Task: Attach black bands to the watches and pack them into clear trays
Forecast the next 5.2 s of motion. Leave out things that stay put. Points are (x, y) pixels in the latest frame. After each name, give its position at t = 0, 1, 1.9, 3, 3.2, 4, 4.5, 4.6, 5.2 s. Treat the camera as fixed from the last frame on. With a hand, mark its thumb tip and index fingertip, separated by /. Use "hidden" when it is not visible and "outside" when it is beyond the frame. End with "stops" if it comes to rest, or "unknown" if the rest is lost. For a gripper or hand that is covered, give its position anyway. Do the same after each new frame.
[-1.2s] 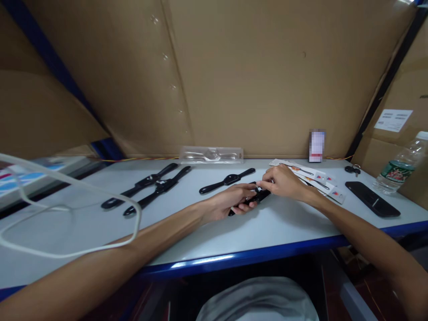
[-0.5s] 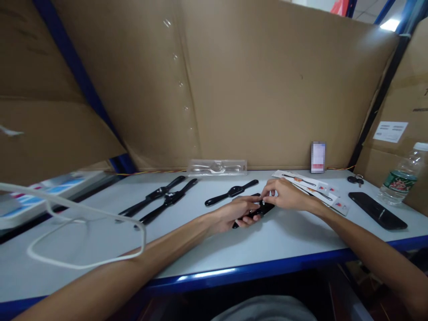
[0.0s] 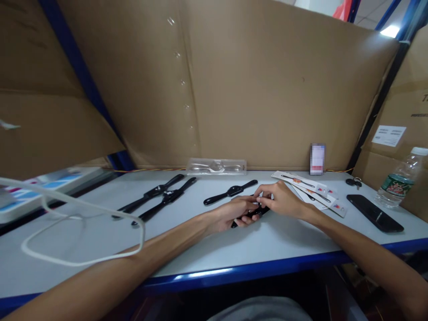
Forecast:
black two-handled tool (watch-like): (257, 209) (259, 209) (260, 209) (262, 208) (261, 208) (264, 208) (266, 208) (266, 209) (267, 212)
left hand: (262, 208)/(261, 206) (262, 208)/(261, 205) (262, 210)/(263, 205) (263, 208)/(264, 203) (263, 209)/(264, 205) (267, 211)/(266, 208) (267, 212)/(270, 208) (267, 213)/(272, 208) (270, 213)/(275, 209)
right hand: (260, 199)/(254, 200) (264, 195)/(256, 199) (265, 195)/(257, 199) (268, 191)/(261, 192) (271, 197)/(265, 199) (276, 196)/(267, 199) (278, 195)/(270, 200) (278, 199)/(273, 204) (273, 207)/(279, 211)

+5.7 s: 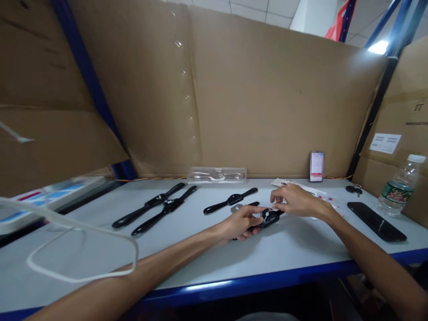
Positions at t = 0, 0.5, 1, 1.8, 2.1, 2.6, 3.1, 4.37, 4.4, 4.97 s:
black two-handled tool (watch-like): (267, 218) (264, 216) (261, 215) (257, 191) (252, 187) (262, 198) (261, 199) (209, 169) (203, 172) (189, 198)
left hand: (270, 220)/(274, 217) (269, 217)/(267, 220) (267, 214)/(266, 214) (258, 196)/(259, 195) (254, 193)/(250, 198) (263, 202)/(262, 206) (265, 202)/(263, 207) (218, 177)/(214, 171) (213, 180)/(210, 174) (190, 204)/(185, 201)
right hand: (274, 208)/(274, 209) (267, 213)/(269, 211) (266, 207)/(266, 207) (278, 176)/(281, 184) (275, 181)/(278, 188) (260, 187)/(268, 205) (260, 188)/(266, 202) (268, 180)/(270, 195) (268, 181)/(270, 196) (265, 191)/(269, 201)

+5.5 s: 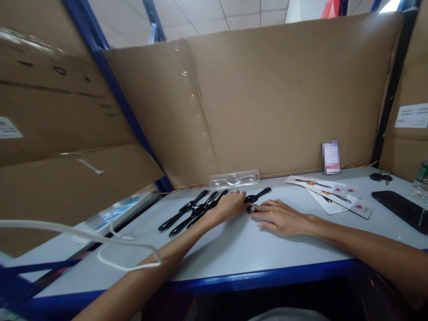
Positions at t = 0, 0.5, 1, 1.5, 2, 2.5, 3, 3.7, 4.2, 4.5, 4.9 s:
black two-handled tool (watch-like): (251, 199) (241, 196) (250, 196) (254, 193) stops
small flat metal blade: (252, 210) (276, 205) (282, 203) (285, 197) (279, 191) (275, 192) (271, 190) (274, 189) (274, 200) (271, 194) (270, 190)
left hand: (248, 202)/(243, 200) (252, 197)/(247, 198) (258, 200)/(255, 200) (261, 199)/(258, 198) (255, 193)/(260, 196) stops
right hand: (259, 223)/(252, 219) (279, 206)/(283, 213) (287, 209)/(281, 201) (285, 203)/(285, 193) (272, 189)/(277, 191) (269, 199)/(275, 197) (268, 187)/(275, 192) (274, 182)/(271, 184) (272, 191)/(274, 193) (271, 184)/(276, 189) (271, 190)/(273, 189)

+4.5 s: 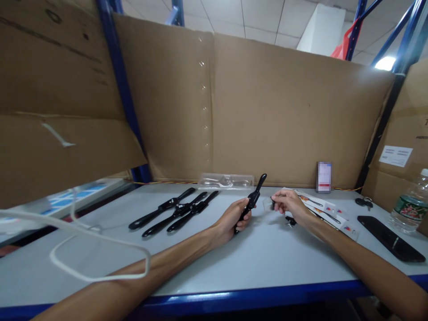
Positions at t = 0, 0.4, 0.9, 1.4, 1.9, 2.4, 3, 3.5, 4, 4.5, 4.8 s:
black two-handled tool (watch-like): (253, 200) (253, 200) (255, 202) (258, 205) (256, 206) (258, 207) (258, 207) (256, 207) (256, 208) (261, 215) (256, 219)
small flat metal blade: (267, 205) (267, 201) (262, 208) (258, 202) (256, 203) (257, 204) (257, 205) (256, 204) (255, 205) (261, 211) hidden
small black cap plate: (291, 220) (291, 220) (291, 220) (291, 220) (290, 220) (292, 221) (302, 222) (301, 221) (301, 223) (277, 198) (260, 215)
left hand: (250, 199)/(253, 207) (251, 199)/(254, 208) (253, 195)/(254, 211) (260, 205)/(255, 214) (256, 207)/(254, 215) (257, 208)/(255, 216) (256, 208)/(257, 217) (256, 208)/(256, 216) (256, 209)/(256, 216) (259, 208)/(260, 222) (258, 206)/(256, 221)
right hand: (270, 196)/(273, 201) (269, 201)/(270, 200) (265, 202)/(268, 208) (268, 199)/(268, 205) (295, 221)/(291, 219) (299, 221)/(292, 214) (300, 225)/(295, 220) (301, 227)/(297, 220) (302, 231)/(299, 223) (276, 200)/(273, 202) (266, 214)/(262, 220)

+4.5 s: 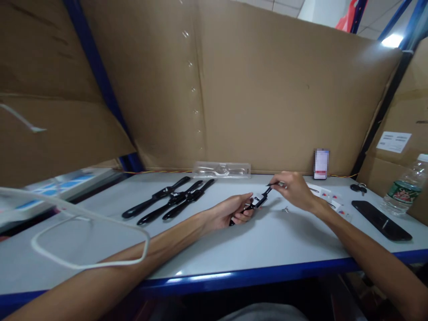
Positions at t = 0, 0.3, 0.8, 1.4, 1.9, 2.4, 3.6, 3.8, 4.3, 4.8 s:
black two-handled tool (watch-like): (257, 202) (253, 205) (256, 201) (260, 201) (261, 205) (262, 211) stops
small black cap plate: (274, 185) (256, 202) (257, 197) (260, 198) (261, 202) (262, 207) hidden hidden hidden hidden
small silver screws: (286, 210) (285, 209) (285, 208) (284, 208) (272, 207) (260, 203) (258, 206) hidden hidden hidden
left hand: (256, 194)/(257, 208) (254, 193)/(253, 207) (259, 201)/(251, 205) (262, 203)/(252, 207) (262, 207)/(254, 213) (266, 212)/(258, 214) (265, 213)/(259, 213) (267, 209)/(259, 213) (267, 206)/(259, 212) (264, 213)/(264, 212)
right hand: (272, 187)/(270, 189) (263, 200)/(258, 206) (273, 192)/(262, 194) (291, 215)/(287, 217) (273, 208)/(272, 207) (261, 201)/(262, 203) (261, 202)/(264, 205) (261, 202)/(265, 205) (264, 205)/(258, 207) (262, 205)/(258, 207)

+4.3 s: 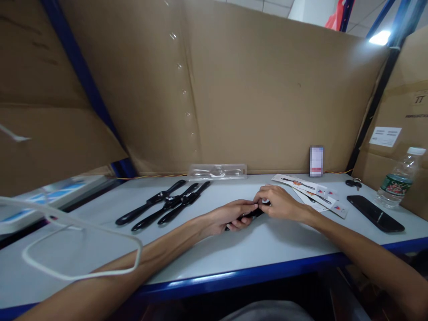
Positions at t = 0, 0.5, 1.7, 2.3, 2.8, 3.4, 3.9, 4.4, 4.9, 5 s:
left hand: (263, 205)/(256, 212) (260, 212)/(260, 211) (263, 203)/(255, 210) (258, 210)/(259, 208) (257, 208)/(259, 207) (262, 204)/(259, 208) (257, 205)/(257, 209) (257, 213)/(258, 209) stops

